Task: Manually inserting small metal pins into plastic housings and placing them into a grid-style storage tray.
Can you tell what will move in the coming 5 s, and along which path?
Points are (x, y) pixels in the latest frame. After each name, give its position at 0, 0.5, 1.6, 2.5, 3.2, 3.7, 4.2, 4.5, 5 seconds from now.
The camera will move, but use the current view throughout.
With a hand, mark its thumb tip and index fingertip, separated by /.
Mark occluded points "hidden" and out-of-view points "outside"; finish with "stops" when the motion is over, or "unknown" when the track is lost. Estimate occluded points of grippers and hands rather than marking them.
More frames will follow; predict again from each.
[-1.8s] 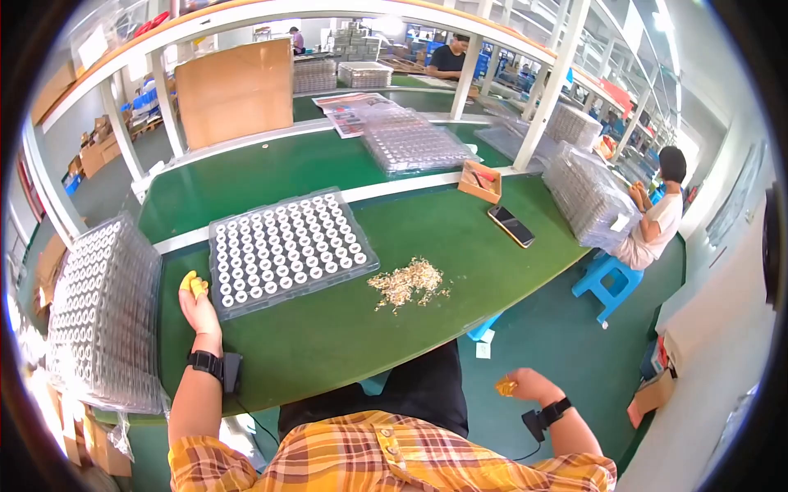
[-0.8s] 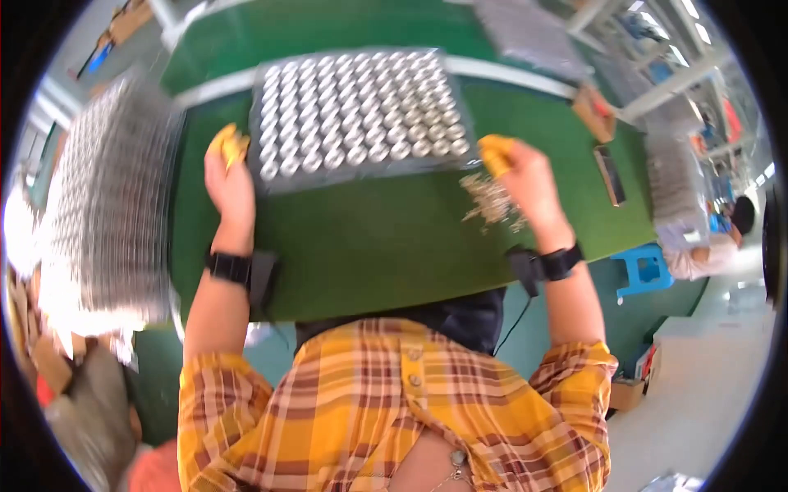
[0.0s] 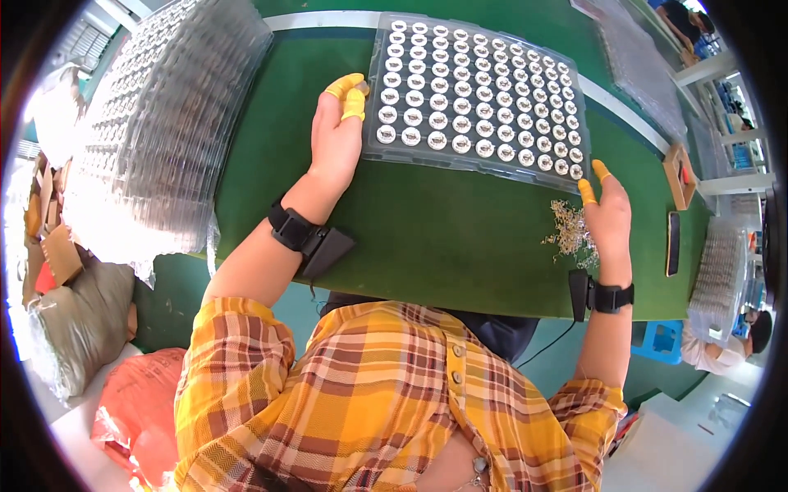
round white plastic housing: (420, 28) (420, 28) (423, 23) (450, 186) (482, 236) (472, 238) (462, 246) (451, 253) (448, 217)
small bunch of metal pins: hidden hidden (577, 238) (522, 223) (466, 234) stops
left hand: (352, 108)/(357, 80) (383, 42)/(388, 36) (412, 27)/(419, 12) (436, 186)/(451, 169) (469, 229)/(492, 226) (456, 238)/(482, 234) (446, 244)/(472, 240) (429, 250)/(457, 246) (431, 217)/(456, 207)
right hand: (585, 182)/(595, 164) (580, 235)/(583, 218) (570, 243)/(576, 238) (505, 226)/(509, 215) (521, 243)/(525, 232) (528, 243)/(534, 232) (527, 212)/(538, 202) (538, 210)/(543, 205) (504, 228)/(513, 221)

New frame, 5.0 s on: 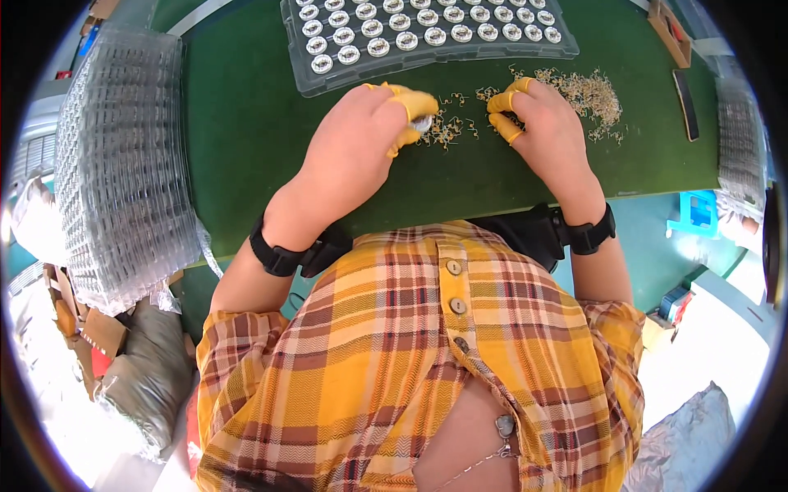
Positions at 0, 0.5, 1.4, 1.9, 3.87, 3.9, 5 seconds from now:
round white plastic housing: (422, 123) (451, 98) (459, 105) (464, 116) (438, 105) (437, 105) outside
left hand: (406, 131)/(428, 110) (454, 116)/(453, 77) (465, 122)/(454, 91) (465, 130)/(471, 83) (445, 121)/(430, 88) (443, 121)/(430, 87) (311, 10)/outside
right hand: (497, 118)/(504, 107) (483, 110)/(484, 92) (481, 101)/(484, 89) (478, 112)/(483, 97) (457, 97)/(455, 82) (457, 97)/(454, 82) outside

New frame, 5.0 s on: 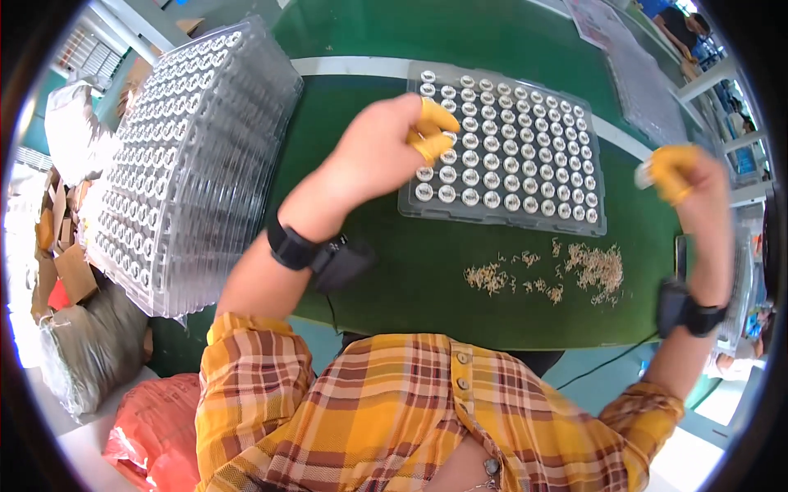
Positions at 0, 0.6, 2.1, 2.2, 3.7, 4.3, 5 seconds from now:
round white plastic housing: (644, 175) (456, 81) hidden hidden hidden hidden hidden
round white plastic housing: (428, 76) (428, 76) (485, 250) (483, 246) (490, 245) (489, 248) (466, 240)
left hand: (445, 142)/(449, 128) (414, 95)/(419, 86) (474, 259)/(493, 244) (473, 256)/(489, 238) (488, 258)/(490, 227) (490, 261)/(488, 232) (467, 250)/(474, 224)
right hand: (656, 170)/(654, 161) (459, 81)/(468, 77) (517, 250)/(517, 244) (517, 250)/(517, 245) (506, 247)/(506, 234) (502, 248)/(507, 238) (509, 251)/(509, 244)

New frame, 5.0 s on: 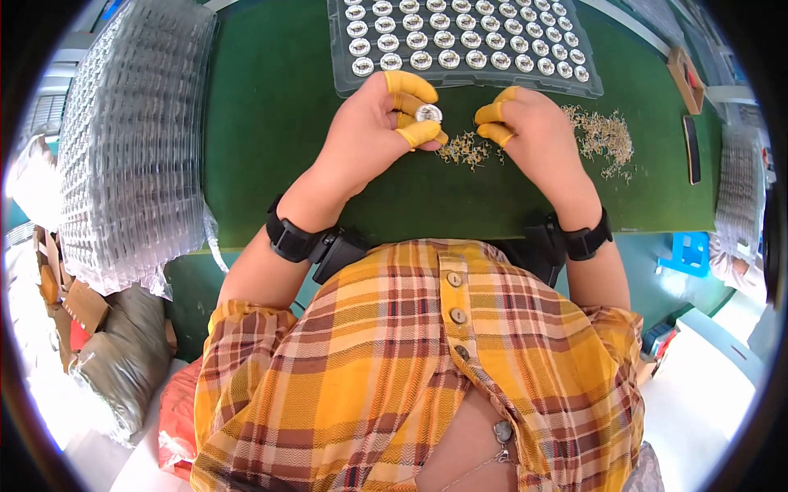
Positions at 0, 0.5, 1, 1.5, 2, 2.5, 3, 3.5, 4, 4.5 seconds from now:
round white plastic housing: (428, 116) (445, 108) (453, 114) (461, 122) (462, 126) (453, 72) outside hidden hidden hidden
left hand: (435, 128)/(437, 97) (450, 127)/(452, 91) (455, 132)/(453, 101) (464, 135)/(457, 105) (463, 148)/(465, 107) (434, 90)/(422, 33) (338, 7)/outside outside outside outside
right hand: (491, 125)/(489, 117) (494, 122)/(498, 115) (491, 117)/(496, 107) (482, 121)/(483, 103) (479, 130)/(477, 115) (466, 68)/(467, 61) outside (503, 2)/(505, 1) (573, 125)/(571, 114) (547, 138)/(544, 126)

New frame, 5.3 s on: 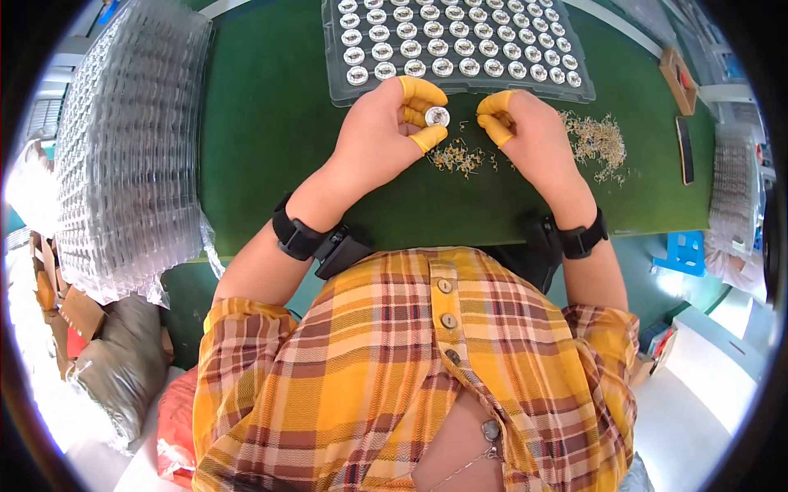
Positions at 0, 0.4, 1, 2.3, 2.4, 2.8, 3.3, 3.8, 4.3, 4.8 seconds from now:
round white plastic housing: (437, 118) (455, 125) (458, 131) (423, 130) (426, 128) (428, 120) (439, 104) (432, 121) (442, 130) (450, 138)
left hand: (440, 131)/(439, 101) (460, 139)/(457, 109) (466, 147)/(462, 120) (424, 147)/(428, 116) (425, 147)/(427, 115) (428, 137)/(424, 106) (444, 124)/(438, 94) (442, 136)/(434, 103) (451, 144)/(445, 112) (459, 148)/(460, 110)
right hand: (483, 123)/(486, 115) (478, 122)/(481, 104) (478, 136)/(480, 123) (462, 134)/(468, 135) (458, 134)/(462, 135) (463, 138)/(463, 130) (470, 113)/(469, 95) (459, 115)/(462, 99) (470, 130)/(469, 114) (472, 135)/(474, 118)

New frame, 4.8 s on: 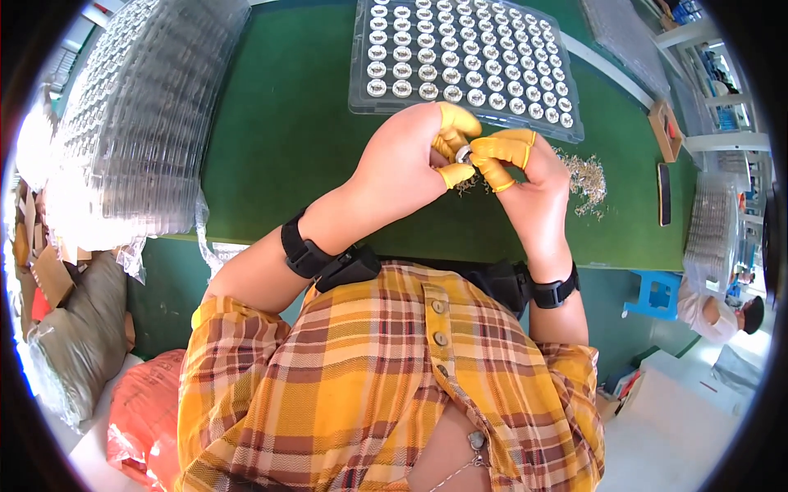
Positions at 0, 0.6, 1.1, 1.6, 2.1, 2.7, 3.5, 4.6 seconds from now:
round white plastic housing: (464, 154) (443, 64) (406, 8) hidden hidden hidden hidden hidden
round white plastic housing: (379, 0) (379, 0) (379, 0) (397, 74) (418, 182) (437, 148) (446, 156) (455, 156)
left hand: (464, 169)/(471, 133) (410, 90)/(405, 57) (367, 2)/outside (392, 15)/(388, 12) (412, 190)/(423, 172) (435, 162)/(439, 131) (451, 172)/(448, 140) (456, 168)/(460, 139)
right hand: (478, 157)/(483, 142) (452, 57)/(456, 53) (410, 5)/(422, 2) (487, 133)/(484, 125) (460, 160)/(458, 152) (459, 149)/(463, 131) (464, 154)/(467, 142) (487, 178)/(490, 170)

